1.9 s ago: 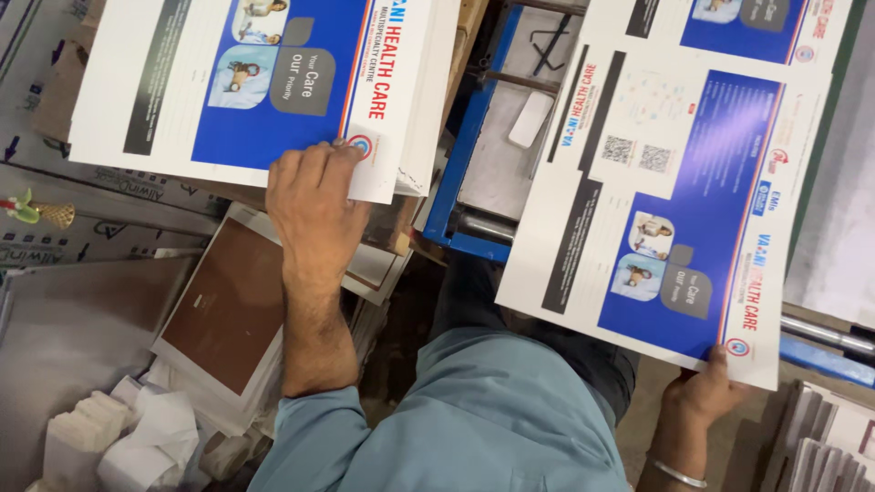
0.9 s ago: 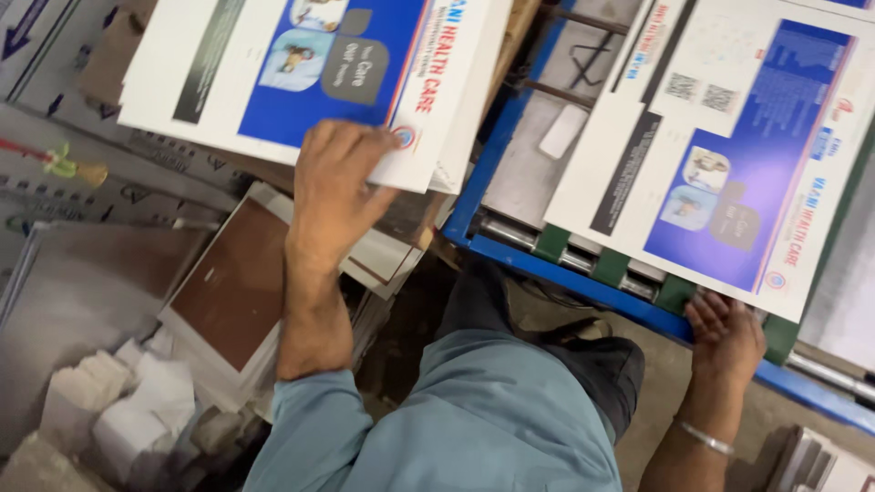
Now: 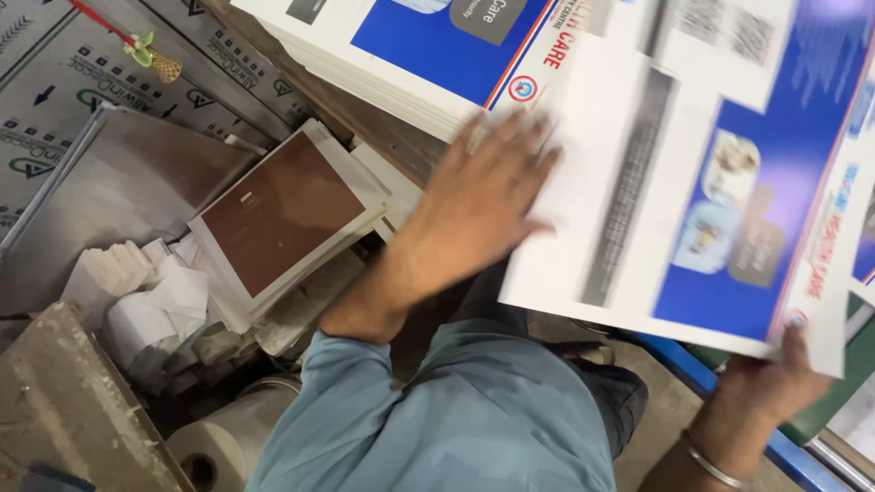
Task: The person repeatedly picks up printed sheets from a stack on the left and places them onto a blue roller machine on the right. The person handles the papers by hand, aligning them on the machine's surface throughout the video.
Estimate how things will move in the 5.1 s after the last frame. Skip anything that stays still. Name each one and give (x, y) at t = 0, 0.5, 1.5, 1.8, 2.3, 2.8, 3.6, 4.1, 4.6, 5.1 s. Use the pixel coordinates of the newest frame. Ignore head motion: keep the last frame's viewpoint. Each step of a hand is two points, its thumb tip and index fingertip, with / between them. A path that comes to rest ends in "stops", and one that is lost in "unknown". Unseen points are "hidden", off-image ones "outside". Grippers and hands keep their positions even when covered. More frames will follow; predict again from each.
printed health care sheet: (711, 130) (787, 237) outside outside outside outside outside outside hidden hidden
printed health care sheet: (431, 34) (436, 33) outside (458, 2) outside (717, 86) (788, 265) (853, 229) outside outside
left hand: (551, 228)/(554, 144) (537, 131)/(514, 80) (468, 138)/(496, 103) (467, 158)/(497, 121) (463, 118)/(494, 74) (586, 274)/(605, 209) (480, 131)/(498, 92) (488, 136)/(494, 107) (486, 140)/(492, 110) (474, 134)/(511, 82)
right hand: (786, 322)/(808, 295) (802, 425)/(831, 413) (801, 366)/(814, 362) (787, 365)/(781, 355) (728, 315)/(719, 295) (734, 278)/(756, 253) (752, 436)/(776, 430) (786, 387)/(809, 378) (765, 371)/(756, 358) (718, 315)/(708, 291)

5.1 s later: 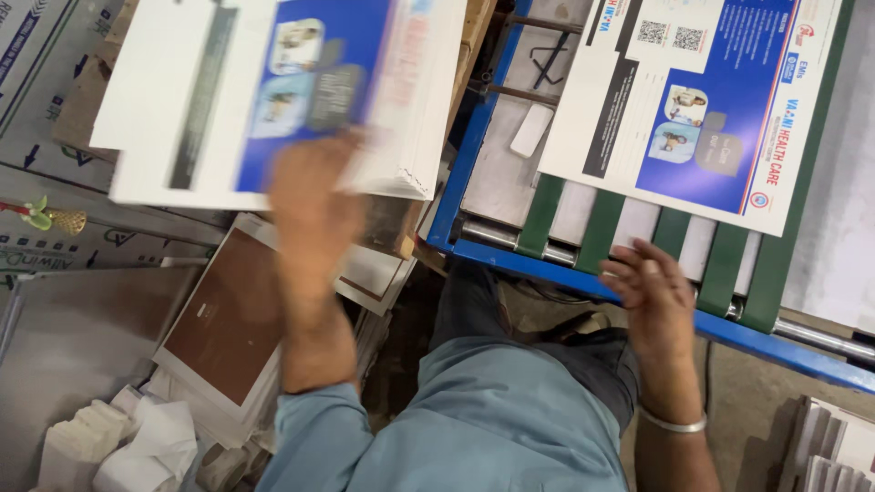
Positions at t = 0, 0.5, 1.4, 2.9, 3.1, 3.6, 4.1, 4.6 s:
printed health care sheet: (273, 75) (534, 93) (662, 205) (762, 115) stops
printed health care sheet: hidden (258, 56) (279, 57) (285, 52) (395, 102) (620, 134) (667, 206) (685, 165)
printed health care sheet: hidden hidden hidden hidden (158, 34) (158, 34) (280, 52) (287, 45)
left hand: (349, 188)/(357, 135) (460, 252)/(444, 186) (352, 178)/(356, 143) (384, 185)/(381, 153) (533, 284)/(543, 233) (402, 204)/(363, 142) (361, 164)/(359, 137) (354, 172)/(360, 144)
right hand: (650, 262)/(636, 241) (679, 246)/(692, 215) (726, 356)/(744, 342) (623, 272)/(607, 251) (577, 262)/(551, 233) (740, 269)/(753, 251) (752, 349)/(764, 336) (752, 296)/(763, 278)

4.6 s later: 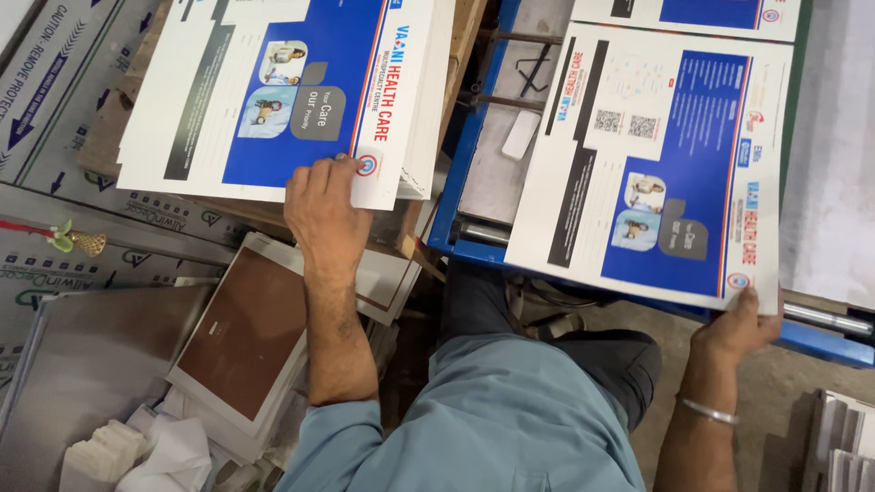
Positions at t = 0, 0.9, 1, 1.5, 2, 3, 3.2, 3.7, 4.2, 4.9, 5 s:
printed health care sheet: (663, 161) (698, 79) (698, 79) (698, 79) (698, 79) hidden hidden hidden hidden hidden hidden
printed health care sheet: (280, 71) (272, 73) (274, 74) (295, 66) (514, 104) (684, 123) (681, 97) (694, 35) stops
printed health care sheet: hidden hidden hidden hidden (236, 65) (274, 67) (273, 70) (266, 69) (463, 82) (672, 157) (659, 174)
printed health care sheet: hidden hidden hidden hidden hidden hidden hidden hidden (216, 71) (272, 79) (276, 81)
left hand: (350, 187)/(354, 159) (342, 192)/(350, 161) (343, 193)/(349, 160) (351, 207)/(355, 166) (567, 319)/(573, 268) (351, 193)/(356, 157) (349, 193)/(353, 157) (312, 183)/(310, 141) (533, 302)/(532, 240) (340, 192)/(348, 159) (341, 188)/(348, 159)
right hand: (751, 287)/(761, 268) (681, 302)/(671, 293) (668, 299)/(659, 290) (651, 289)/(639, 276) (595, 247)/(591, 224) (738, 246)/(752, 236) (735, 219)/(741, 210) (674, 248)/(660, 239) (600, 228)/(596, 207) (762, 306)/(774, 292) (748, 326)/(763, 312)

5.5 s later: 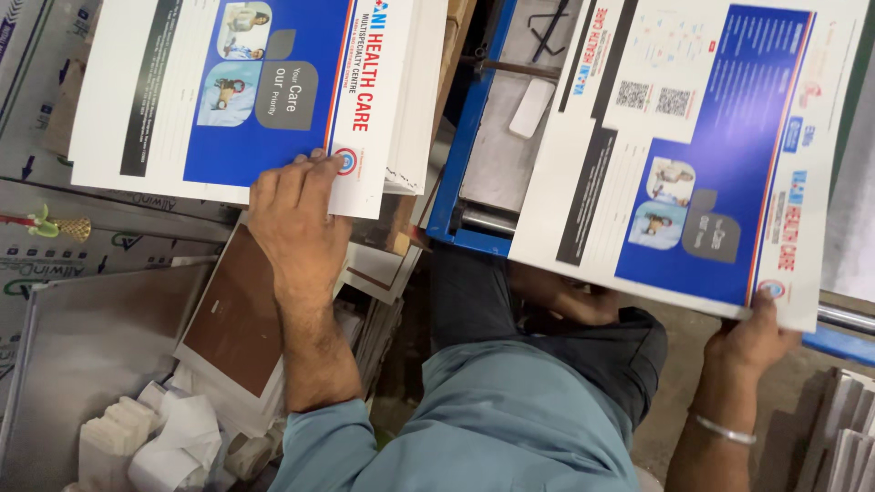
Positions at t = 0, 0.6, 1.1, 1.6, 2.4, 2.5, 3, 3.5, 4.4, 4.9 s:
printed health care sheet: (684, 150) (709, 70) (709, 70) (709, 70) hidden hidden hidden hidden hidden hidden
printed health care sheet: (243, 71) (239, 75) (287, 70) (548, 95) (672, 169) (677, 161) (689, 119) (730, 64) (730, 64) hidden
printed health care sheet: hidden hidden (93, 93) (93, 93) (242, 61) (244, 58) (238, 70) (224, 63) (549, 79) (710, 137)
printed health care sheet: hidden hidden hidden hidden hidden hidden hidden hidden (216, 60) (232, 66)
left hand: (332, 194)/(335, 160) (331, 196)/(337, 161) (364, 200)/(370, 163) (453, 271)/(435, 213) (325, 180)/(329, 150) (323, 178)/(330, 150) (330, 181)/(335, 154) (316, 181)/(307, 139) (450, 267)/(437, 200) (319, 183)/(325, 150)
right hand: (765, 286)/(784, 270) (759, 240)/(746, 231) (629, 256)/(608, 229) (709, 225)/(714, 203) (757, 335)/(773, 319) (768, 333)/(778, 323) (784, 254)/(793, 244) (736, 287)/(722, 277) (689, 214)/(709, 185) (790, 278)/(809, 261)

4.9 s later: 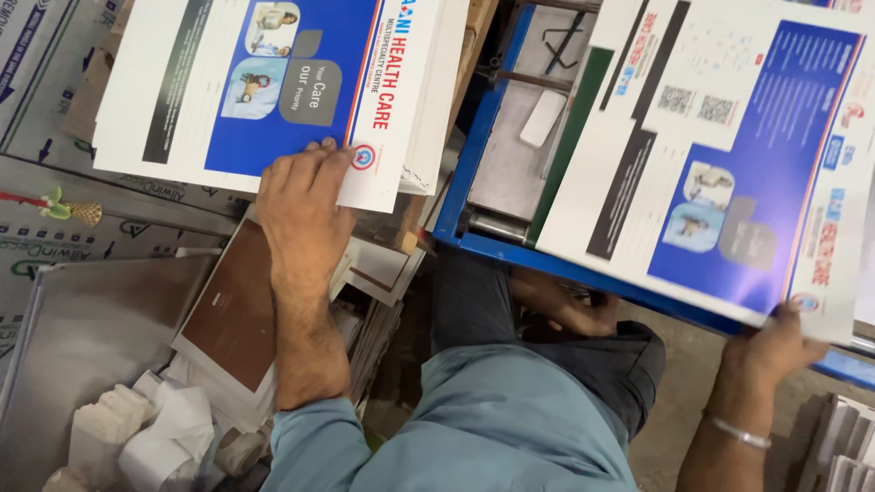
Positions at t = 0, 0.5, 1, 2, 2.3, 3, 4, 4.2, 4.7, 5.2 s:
printed health care sheet: (718, 157) (690, 186) (711, 123) (782, 79) (782, 79) (782, 79) hidden hidden hidden hidden
printed health care sheet: (267, 66) (271, 64) (270, 66) (488, 99) (661, 110) (681, 198) (693, 95) (693, 95) (693, 95) hidden
printed health care sheet: hidden hidden hidden (191, 67) (257, 71) (271, 69) (261, 95) (249, 105) (396, 151) (639, 170)
printed health care sheet: hidden hidden hidden hidden hidden hidden hidden hidden (237, 113) (268, 107)
left hand: (337, 182)/(346, 151) (336, 188)/(346, 153) (341, 175)/(349, 151) (508, 329)/(507, 256) (397, 183)/(374, 112) (356, 182)/(354, 134) (333, 188)/(347, 137) (346, 147)/(347, 108) (488, 254)/(470, 184) (355, 142)/(344, 101)
right hand: (791, 298)/(809, 282) (753, 330)/(773, 316) (764, 261)/(758, 251) (655, 230)/(650, 199) (781, 262)/(796, 240) (758, 358)/(769, 339) (747, 285)/(726, 277) (691, 267)/(673, 252) (694, 223)/(700, 185) (820, 307)/(833, 302)

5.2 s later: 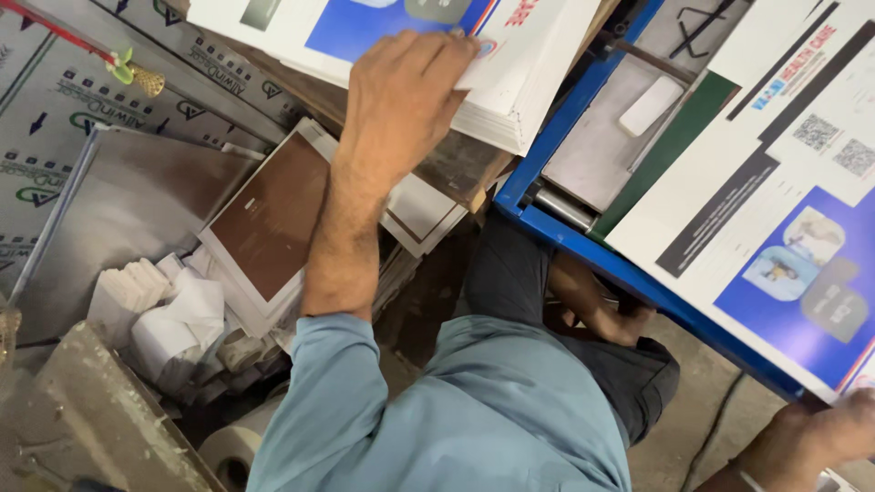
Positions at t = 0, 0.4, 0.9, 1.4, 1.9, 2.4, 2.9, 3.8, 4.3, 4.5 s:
printed health care sheet: (800, 198) (860, 215) outside outside outside outside hidden hidden hidden hidden
printed health care sheet: (390, 27) outside outside outside outside (623, 44) (828, 156) (799, 174) (845, 119) (845, 119)
printed health care sheet: hidden hidden hidden hidden hidden outside outside outside outside (473, 4)
left hand: (462, 90)/(470, 42) (461, 147)/(477, 88) (462, 147)/(478, 101) (464, 152)/(471, 103) (422, 144)/(445, 89) (625, 295)/(654, 229) (450, 130)/(475, 74) (462, 125)/(474, 82) (432, 107)/(454, 55) (510, 158)/(540, 96)
right hand: (867, 384)/outside (795, 416)/(818, 405) (831, 353)/(852, 352) (824, 320)/(808, 305) (809, 280)/(803, 270) (666, 249)/(655, 219) (852, 312)/outside (811, 322)/(828, 319) (774, 315)/(759, 301) (728, 278)/(714, 253)

